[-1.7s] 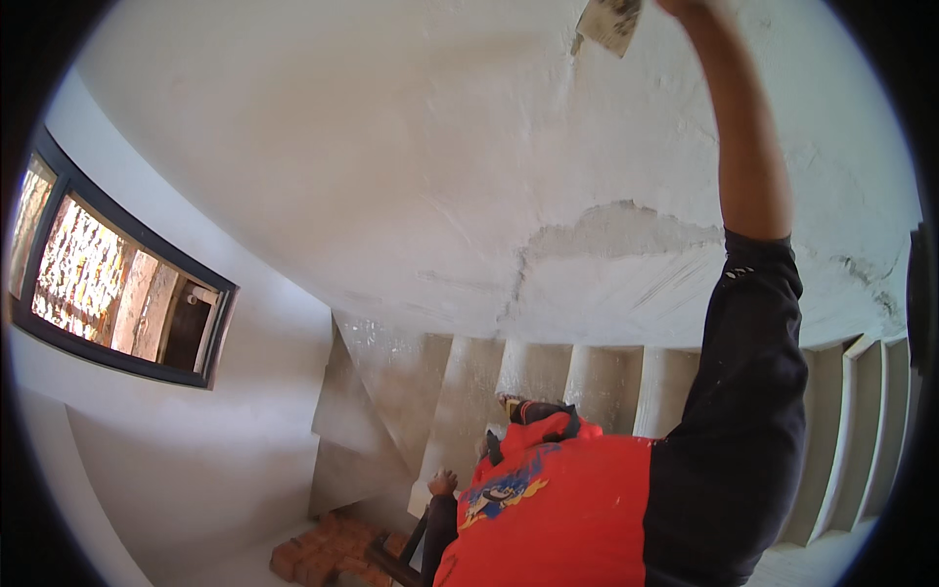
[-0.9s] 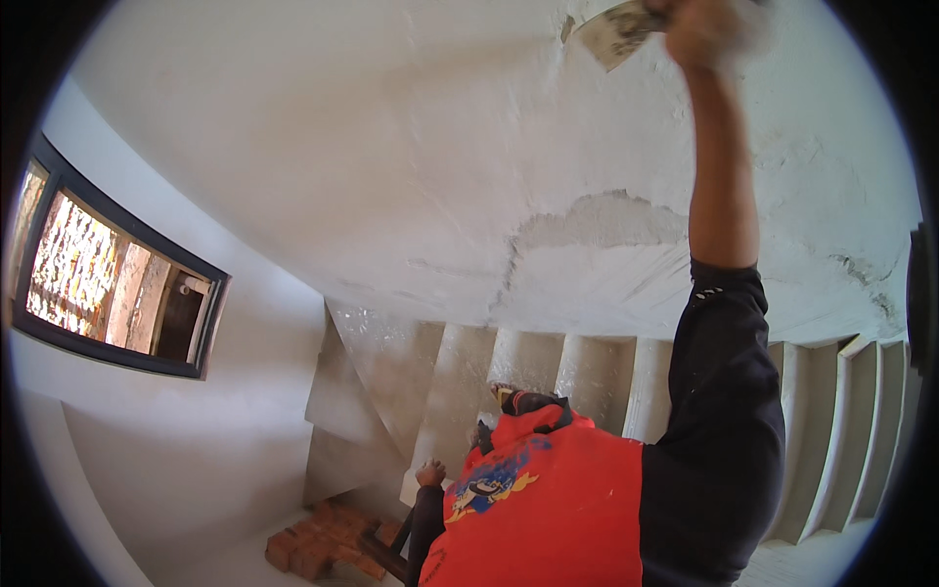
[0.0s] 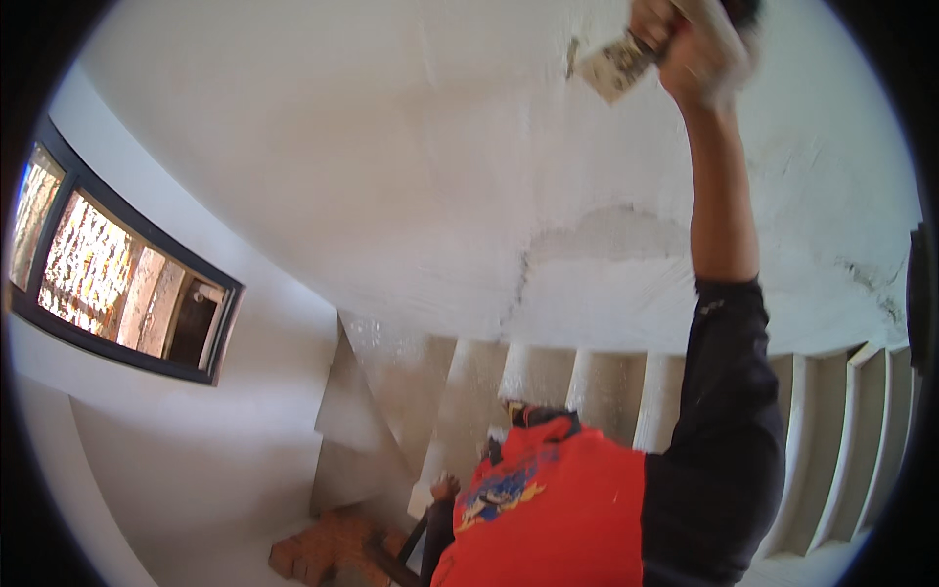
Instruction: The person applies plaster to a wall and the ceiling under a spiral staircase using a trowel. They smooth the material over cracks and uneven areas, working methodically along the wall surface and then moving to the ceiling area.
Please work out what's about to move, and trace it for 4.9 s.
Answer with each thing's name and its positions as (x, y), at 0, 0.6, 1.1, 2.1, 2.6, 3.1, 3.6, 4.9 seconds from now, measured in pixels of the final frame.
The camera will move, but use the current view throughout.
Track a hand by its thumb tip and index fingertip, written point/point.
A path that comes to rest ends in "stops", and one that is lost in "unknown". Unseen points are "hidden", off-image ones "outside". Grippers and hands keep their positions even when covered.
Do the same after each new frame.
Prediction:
metal putty knife with black and red handle: (653, 41) (689, 67) (696, 99) (656, 105) (643, 137) (667, 141) (712, 149) (670, 149)
left hand: (461, 476)/(458, 477) (456, 476)/(453, 476) (458, 479)/(454, 478) (450, 476)/(453, 475) (457, 443)/(457, 441) (457, 434)/(454, 431) (447, 474)/(453, 472) (438, 480)/(443, 479)
right hand: outside/(693, 9) (679, 2)/(682, 21) (721, 65)/(718, 79) (708, 87)/(709, 102) (661, 121)/(670, 130) (704, 151)/(705, 153) (726, 139)/(726, 147) (708, 132)/(703, 138)

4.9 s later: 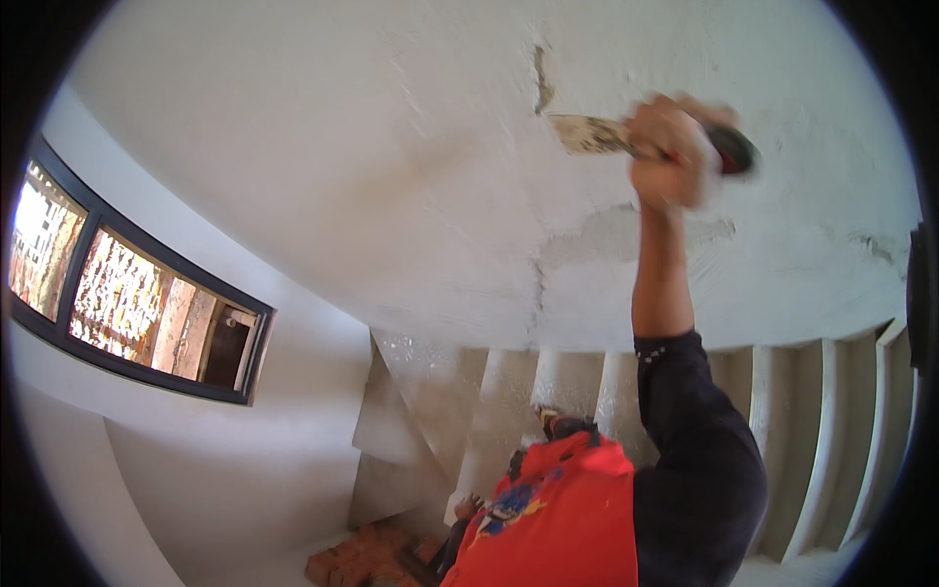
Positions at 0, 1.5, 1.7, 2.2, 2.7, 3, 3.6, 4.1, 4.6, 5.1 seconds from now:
metal putty knife with black and red handle: (646, 139) (653, 134) (685, 148) (665, 145) (638, 147) (649, 142) (590, 185) (637, 412) (606, 382) (592, 396)
left hand: (472, 486)/(478, 485) (456, 489)/(458, 487) (459, 487)/(463, 485) (459, 487)/(466, 485) (461, 489)/(465, 488) (468, 488)/(475, 487) (484, 490)/(491, 492) (469, 468)/(477, 468) (457, 434)/(459, 435) (412, 383)/(407, 378)
right hand: (682, 114)/(679, 122) (690, 126)/(681, 143) (696, 136)/(690, 157) (692, 141)/(689, 157) (687, 150)/(689, 166) (715, 147)/(704, 170) (577, 189)/(586, 196) (631, 416)/(635, 413) (595, 377)/(601, 380) (535, 445)/(544, 443)

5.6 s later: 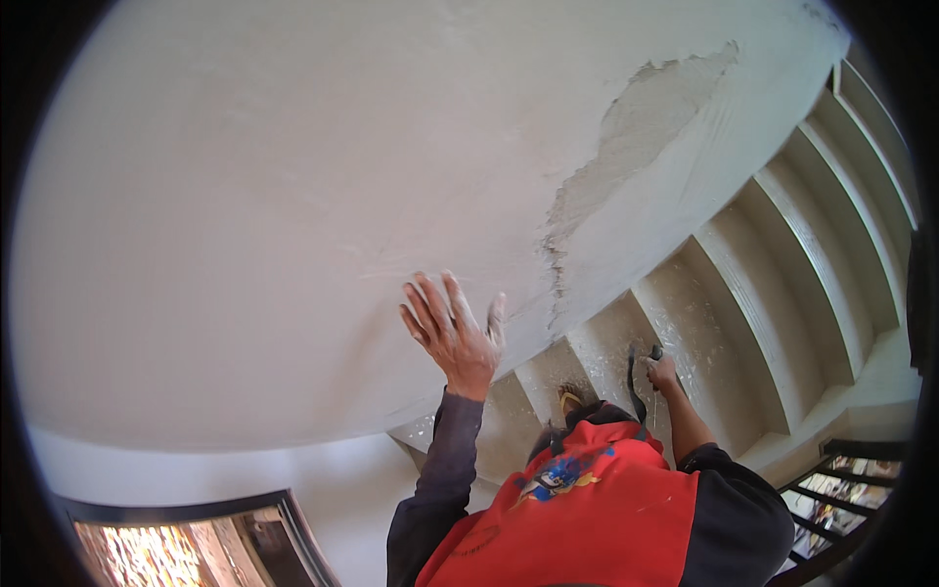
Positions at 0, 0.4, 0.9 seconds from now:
metal putty knife with black and red handle: (656, 364) (663, 385) (716, 258)
left hand: (496, 302)/(440, 279) (484, 282)/(442, 265) (555, 343)/(549, 300)
right hand: (645, 365)/(649, 363) (653, 380)/(660, 382) (730, 237)/(731, 248)

